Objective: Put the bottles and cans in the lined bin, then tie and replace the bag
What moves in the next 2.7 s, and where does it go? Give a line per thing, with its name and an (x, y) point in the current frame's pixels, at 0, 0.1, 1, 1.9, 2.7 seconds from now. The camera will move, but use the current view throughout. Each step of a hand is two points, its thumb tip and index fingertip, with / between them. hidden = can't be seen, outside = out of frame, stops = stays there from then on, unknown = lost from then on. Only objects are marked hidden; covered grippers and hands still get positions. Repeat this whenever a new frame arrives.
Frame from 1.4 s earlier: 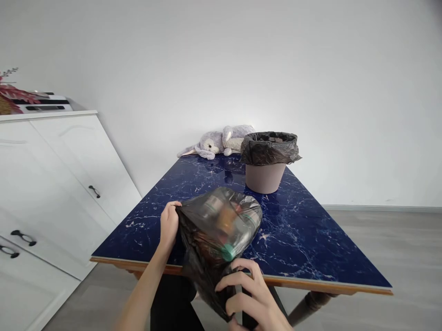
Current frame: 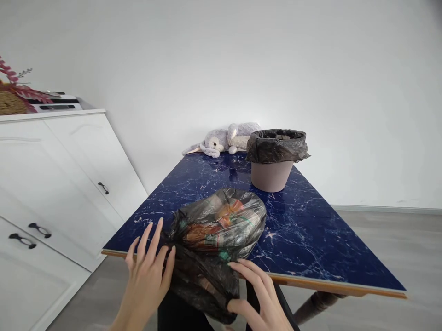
orange soda can: hidden hidden hidden (126, 234) (165, 194)
left hand: (173, 252)/(172, 258) (175, 254)/(179, 252) (192, 264)/(198, 240) (125, 240)/(93, 219) (174, 188)/(160, 171)
right hand: (234, 311)/(228, 301) (231, 308)/(227, 281) (287, 237)/(281, 223) (291, 231)/(289, 222) (292, 231)/(289, 222)

